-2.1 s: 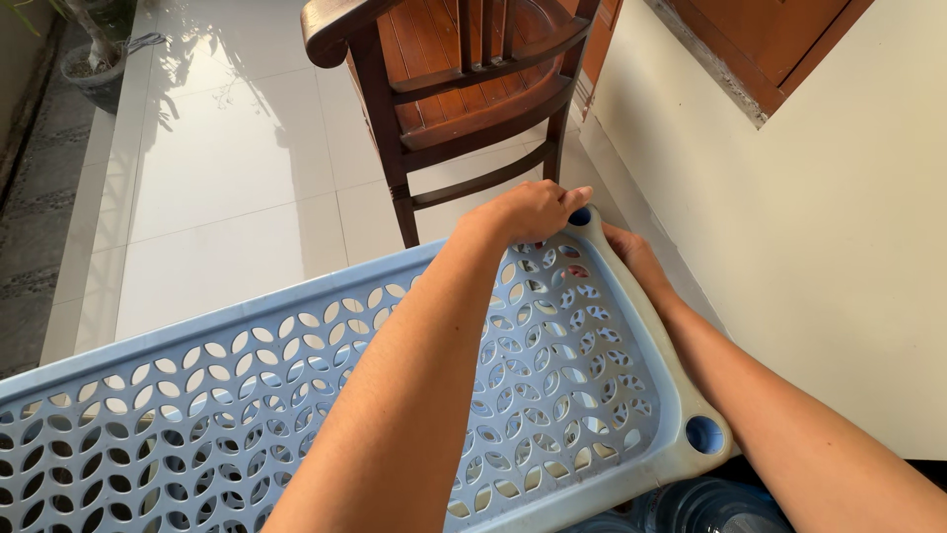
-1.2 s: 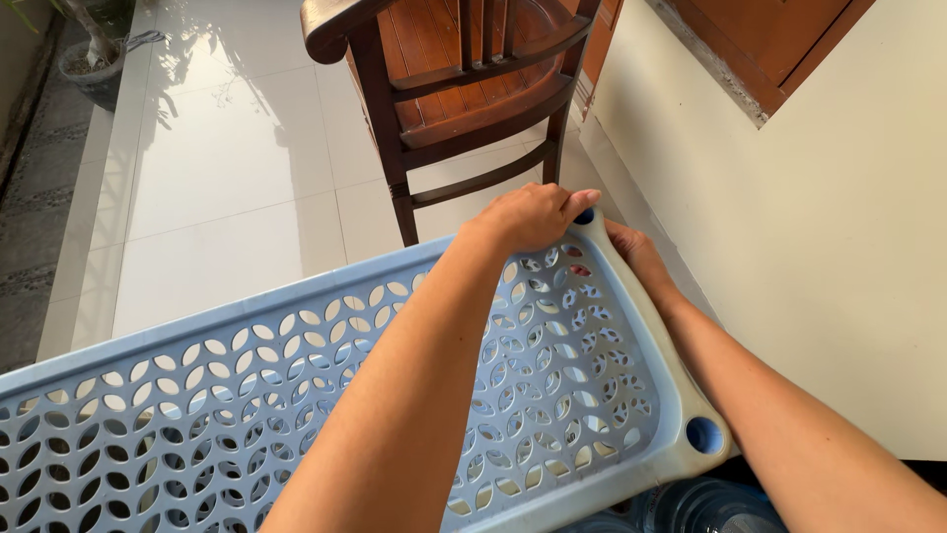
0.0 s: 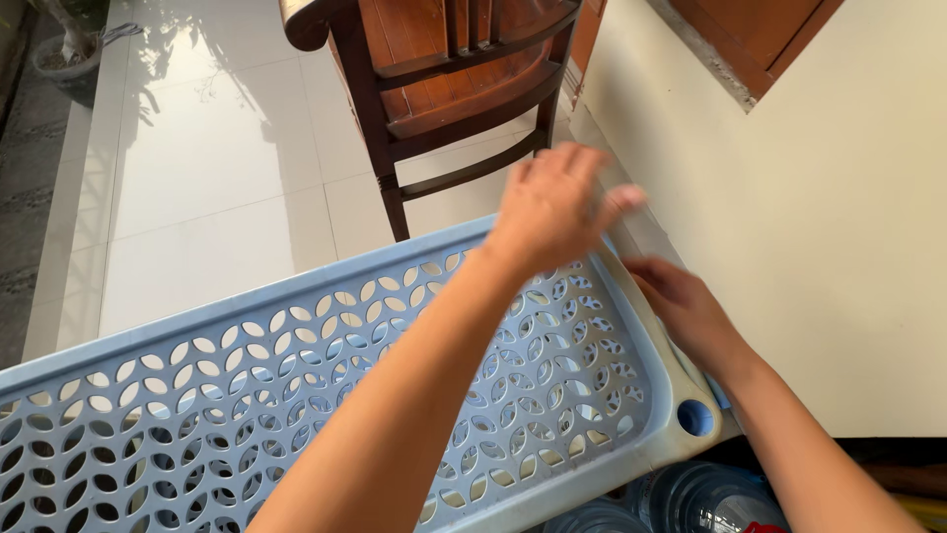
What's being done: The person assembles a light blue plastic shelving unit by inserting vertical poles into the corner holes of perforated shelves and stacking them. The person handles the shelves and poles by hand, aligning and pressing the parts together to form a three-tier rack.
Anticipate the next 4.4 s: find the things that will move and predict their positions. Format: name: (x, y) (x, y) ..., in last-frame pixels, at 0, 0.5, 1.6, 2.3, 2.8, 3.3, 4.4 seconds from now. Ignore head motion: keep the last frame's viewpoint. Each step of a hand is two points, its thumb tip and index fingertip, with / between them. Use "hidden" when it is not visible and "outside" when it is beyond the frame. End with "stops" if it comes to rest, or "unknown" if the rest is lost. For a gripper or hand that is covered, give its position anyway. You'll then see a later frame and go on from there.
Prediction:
blue perforated shelf with open corner holes: (326, 403) (339, 415) (289, 444) stops
left hand: (641, 209)/(609, 173) (759, 477)/(699, 386) (522, 397)/(500, 348) (467, 329)/(422, 281) (222, 397)/(170, 365) outside outside
right hand: (635, 285)/(617, 275) (683, 443)/(678, 431) (594, 337)/(634, 240) (497, 164)/(527, 100) (243, 244)/(281, 194) outside outside

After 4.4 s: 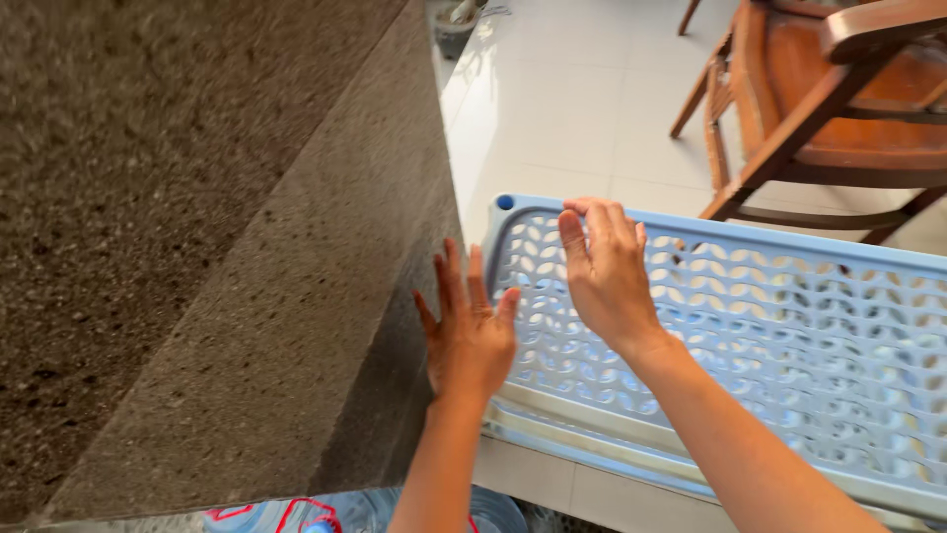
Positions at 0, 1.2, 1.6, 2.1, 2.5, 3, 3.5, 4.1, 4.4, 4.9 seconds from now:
light blue plastic pole: hidden hidden outside outside outside outside (855, 197) (563, 116) (548, 123) (533, 135)
left hand: (515, 297)/(472, 254) outside outside outside outside outside (839, 306)/(813, 275) (537, 188)/(538, 170) (538, 189)/(531, 158) (543, 188)/(531, 168)
right hand: (568, 218)/(569, 213) outside outside outside outside outside (797, 299)/(805, 276) (537, 200)/(546, 171) (528, 198)/(528, 168) (525, 216)/(521, 205)

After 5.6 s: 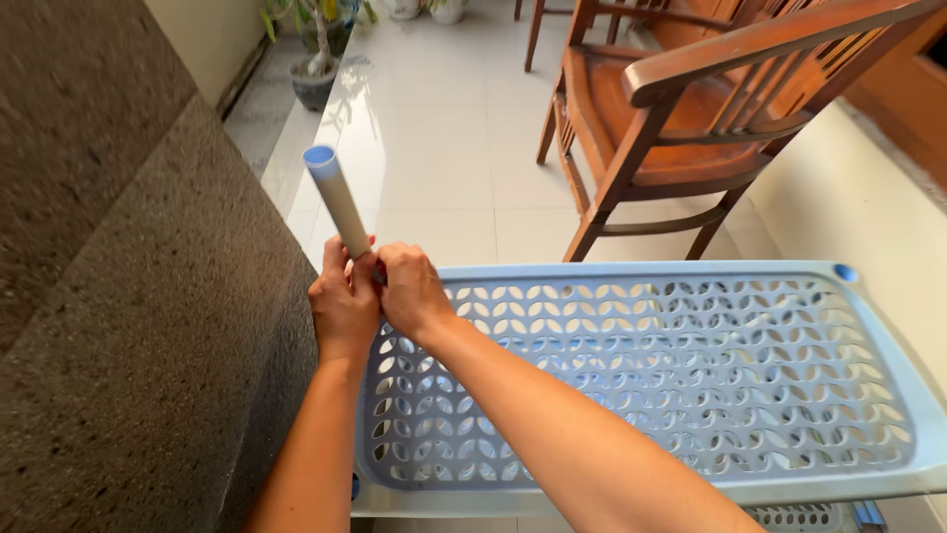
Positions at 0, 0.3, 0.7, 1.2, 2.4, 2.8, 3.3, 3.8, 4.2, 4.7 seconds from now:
light blue plastic pole: (833, 475) (833, 475) (833, 475) (833, 475) (900, 471) outside (621, 292) (266, 412) (281, 441) (265, 455)
left hand: (370, 247)/(359, 236) (467, 269)/(417, 253) outside outside/(933, 496) (940, 497)/(887, 470) outside (639, 383)/(630, 347) (310, 474)/(289, 434) (302, 490)/(288, 444) (300, 470)/(294, 447)
right hand: (369, 272)/(373, 267) (492, 278)/(496, 241) outside outside outside outside (620, 409)/(622, 376) (320, 491)/(306, 474) (303, 510)/(299, 484) (303, 500)/(295, 469)

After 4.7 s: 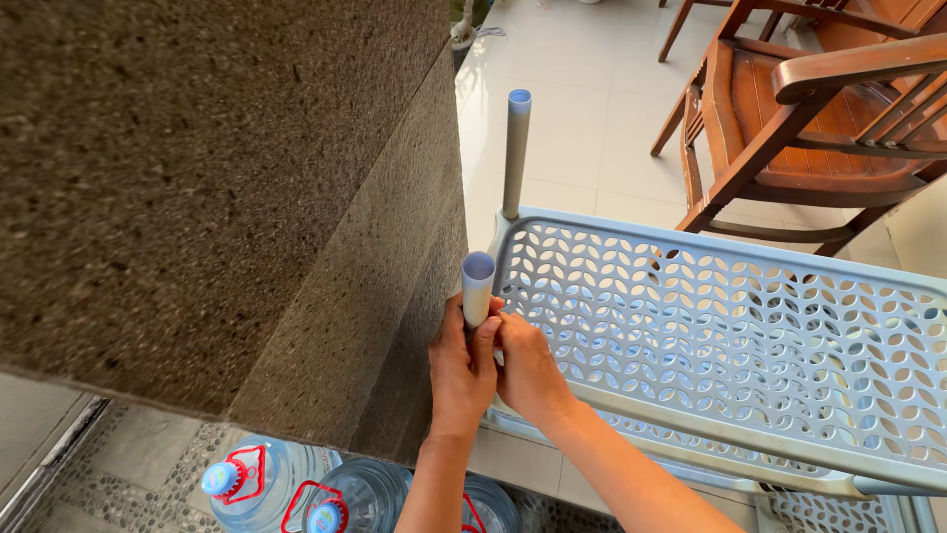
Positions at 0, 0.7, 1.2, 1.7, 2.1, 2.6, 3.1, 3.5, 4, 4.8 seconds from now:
light blue plastic pole: (476, 296) (496, 304) hidden hidden hidden hidden hidden hidden hidden hidden
light blue plastic pole: (921, 524) (921, 524) (921, 524) (921, 524) (921, 524) outside outside outside outside outside
left hand: (490, 316)/(486, 303) (539, 337)/(485, 310) outside outside outside outside/(933, 518) outside outside outside outside
right hand: (475, 346)/(474, 324) (541, 369)/(548, 328) outside outside outside outside outside outside outside outside

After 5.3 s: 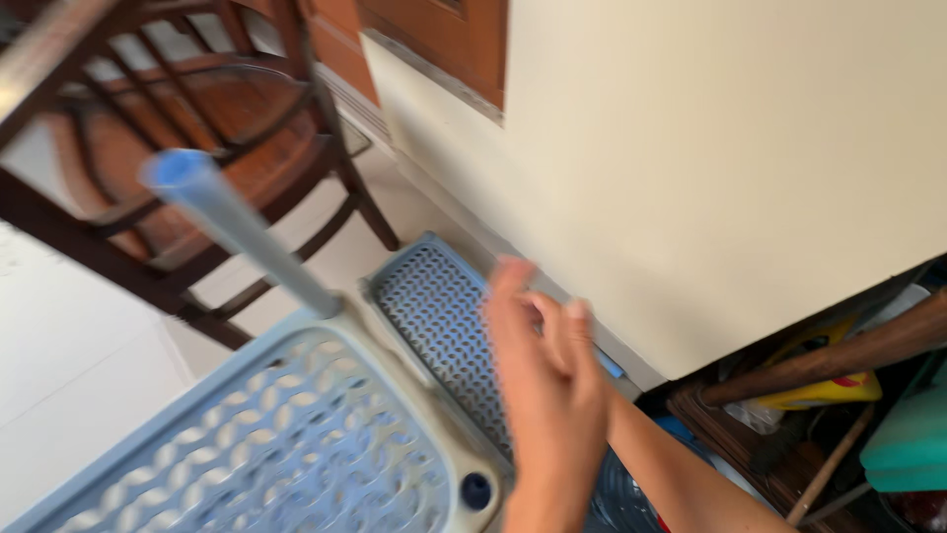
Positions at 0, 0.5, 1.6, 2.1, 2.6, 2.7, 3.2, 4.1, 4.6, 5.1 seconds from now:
light blue plastic pole: (608, 363) (608, 363) (626, 294) (517, 326) (454, 390) (461, 387) (470, 410) (470, 431) (466, 459) (466, 459)
left hand: (565, 319)/(524, 287) (616, 385)/(598, 372) (631, 349)/(613, 325) (527, 454)/(507, 401) (478, 471)/(472, 419) (479, 469)/(477, 417) (476, 467)/(490, 421) (477, 473)/(496, 418) (643, 482)/(631, 443) (525, 417)/(498, 410)
right hand: (518, 321)/(513, 308) (627, 386)/(628, 376) (618, 380)/(621, 360) (517, 471)/(515, 442) (467, 492)/(472, 460) (468, 492)/(475, 461) (472, 483)/(484, 452) (467, 486)/(506, 477) (607, 439)/(609, 429) (588, 396)/(596, 382)

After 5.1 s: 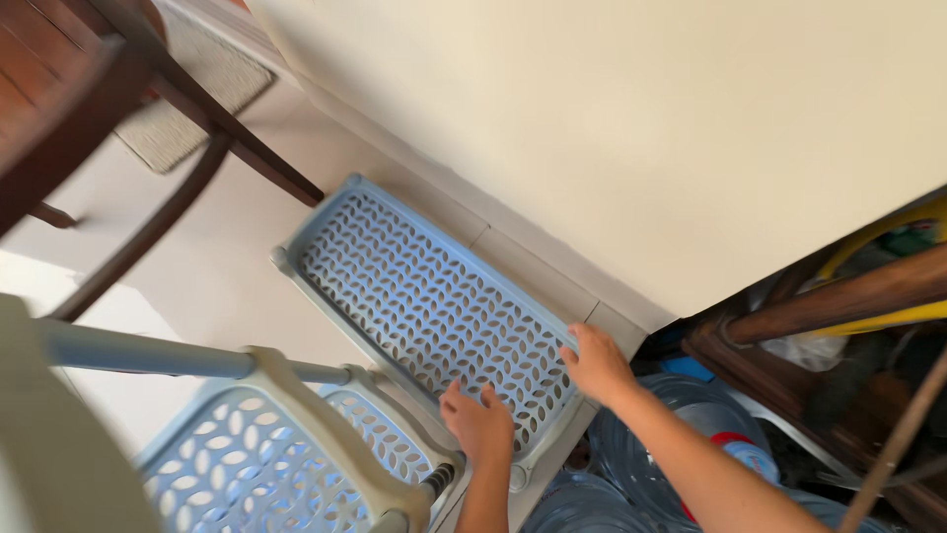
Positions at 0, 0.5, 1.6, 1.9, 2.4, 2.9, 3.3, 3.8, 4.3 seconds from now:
blue perforated shelf with capped corners: (432, 318) (449, 307) hidden hidden hidden hidden hidden hidden hidden
left hand: (487, 390)/(455, 387) (471, 389)/(445, 417) (215, 506)/(466, 345) unknown
right hand: (563, 348)/(573, 328) (547, 311)/(575, 297) outside unknown

